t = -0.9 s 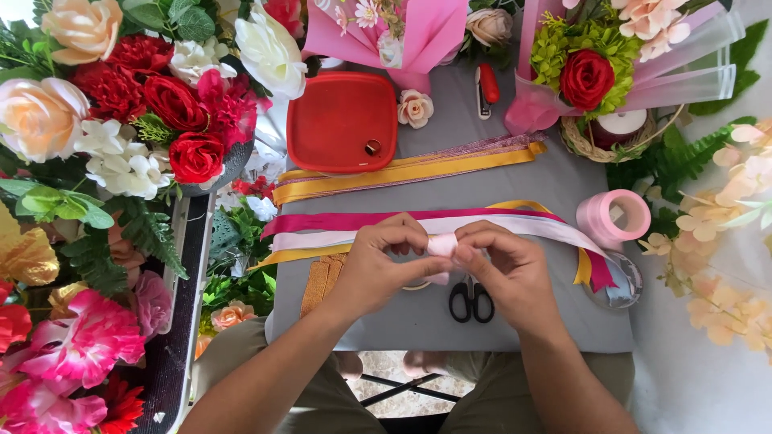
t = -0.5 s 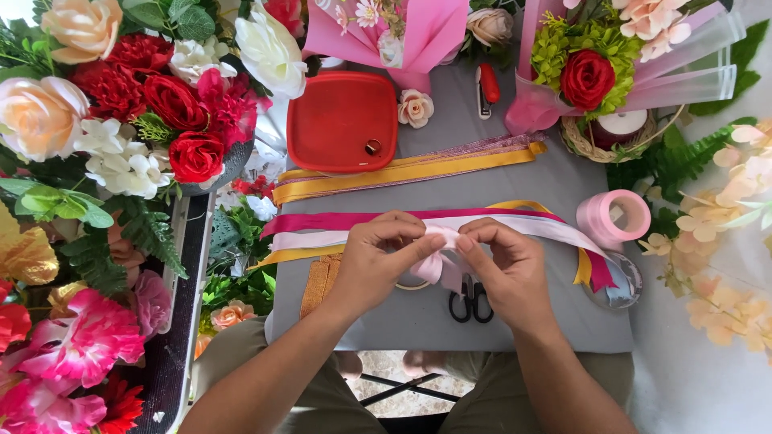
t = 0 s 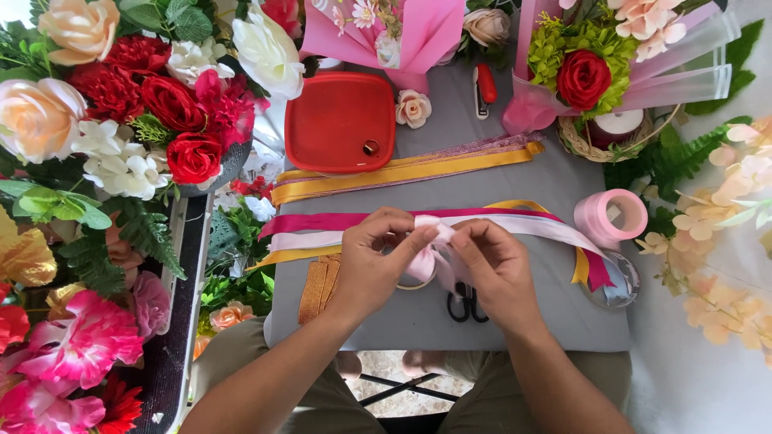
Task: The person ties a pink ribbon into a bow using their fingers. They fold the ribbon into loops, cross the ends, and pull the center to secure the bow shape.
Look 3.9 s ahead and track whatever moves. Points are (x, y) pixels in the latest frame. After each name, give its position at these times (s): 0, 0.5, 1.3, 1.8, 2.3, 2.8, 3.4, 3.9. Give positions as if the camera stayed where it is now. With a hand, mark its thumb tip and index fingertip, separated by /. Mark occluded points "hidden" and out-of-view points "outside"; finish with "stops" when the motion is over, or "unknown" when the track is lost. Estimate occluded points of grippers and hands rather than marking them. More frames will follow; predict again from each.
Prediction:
light pink ribbon bow: (433, 245) (450, 232) (437, 226) (445, 227) (447, 240) (438, 235) (426, 218) (425, 225)
left hand: (436, 232)/(428, 231) (425, 226)/(427, 230) (452, 269)/(437, 254) (434, 238)/(434, 242) (424, 234)/(425, 218) (444, 249)/(424, 211) (428, 231)/(405, 190) (433, 237)/(411, 197)
right hand: (459, 235)/(452, 248) (464, 235)/(473, 224) (446, 250)/(445, 249) (450, 251)/(451, 251) (451, 256)/(460, 218) (445, 255)/(450, 228) (441, 258)/(440, 230) (438, 252)/(435, 237)

